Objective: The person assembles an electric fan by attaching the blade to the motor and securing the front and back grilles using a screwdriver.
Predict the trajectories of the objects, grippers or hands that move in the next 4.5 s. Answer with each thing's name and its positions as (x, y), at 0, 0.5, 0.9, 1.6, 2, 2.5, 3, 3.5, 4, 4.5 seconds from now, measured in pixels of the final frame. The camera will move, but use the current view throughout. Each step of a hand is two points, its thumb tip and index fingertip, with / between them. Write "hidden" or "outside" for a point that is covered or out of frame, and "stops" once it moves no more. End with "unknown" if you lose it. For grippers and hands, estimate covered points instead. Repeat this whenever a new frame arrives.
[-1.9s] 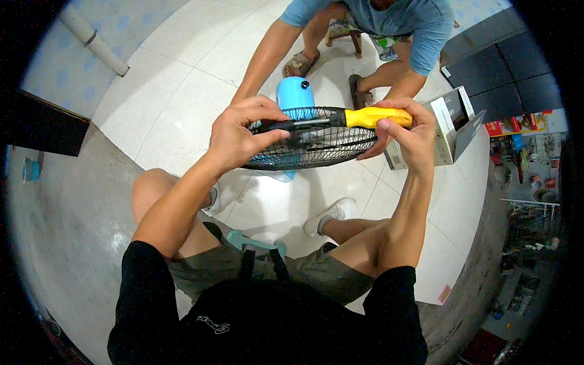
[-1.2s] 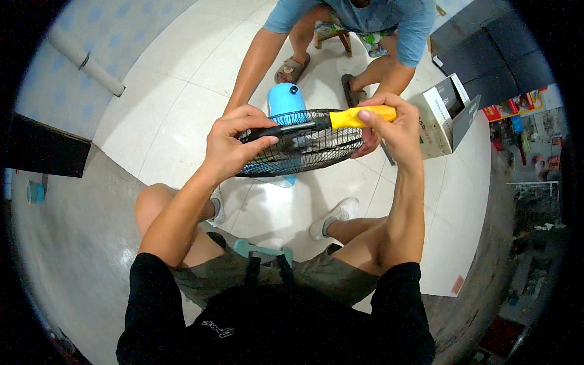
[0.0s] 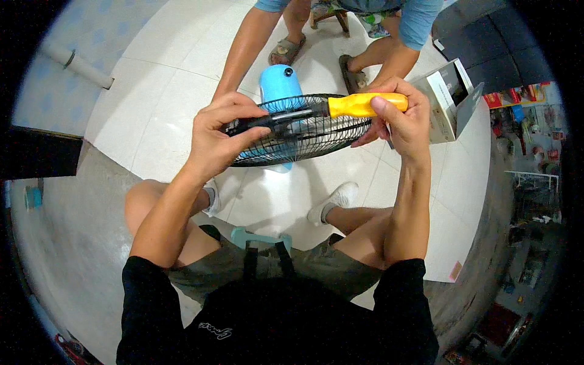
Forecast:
yellow-handled screwdriver: (339, 107) (336, 106) (338, 107) (389, 113) (407, 114) (392, 117) (362, 109) (373, 112) (521, 232) (298, 346)
blue electric fan with black grille: (290, 130) (292, 130) (291, 129) (287, 134) (283, 129) (285, 132) (287, 130) (289, 130) (271, 116) (294, 130)
left hand: (265, 129)/(265, 113) (265, 130)/(265, 113) (264, 129)/(264, 111) (259, 129)/(258, 114) (258, 127)/(257, 111) (263, 131)/(263, 116) (265, 127)/(265, 111) (267, 128)/(266, 112) (252, 120)/(252, 107) (246, 117)/(248, 102)
right hand: (374, 94)/(372, 92) (375, 106)/(378, 85) (374, 97)/(375, 102) (367, 98)/(366, 93) (359, 88)/(363, 92) (366, 90)/(367, 99) (371, 101)/(371, 95) (373, 92)/(373, 93) (406, 238)/(384, 206) outside/(390, 359)

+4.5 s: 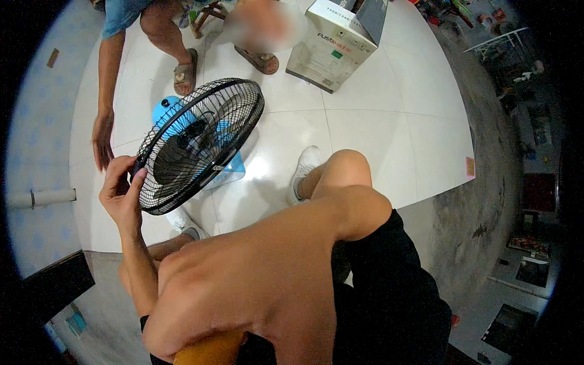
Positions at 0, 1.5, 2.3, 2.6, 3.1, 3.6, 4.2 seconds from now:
yellow-handled screwdriver: (210, 350) (320, 33) (310, 26) outside stops
blue electric fan with black grille: (201, 144) (196, 143) (196, 143) (196, 143) (194, 143) (192, 144) (157, 132)
left hand: (143, 168)/(136, 157) (101, 173)/(102, 164) (99, 169)/(102, 160) (121, 175)/(115, 158) (167, 203)/(137, 158) (144, 194)/(136, 170) (95, 179)/(109, 158)
right hand: outside (334, 37)/(331, 36) (318, 33)/(315, 30) (275, 67)/(274, 52) (260, 114)/(238, 76) (258, 86)/(243, 97) (212, 71)/(202, 78)

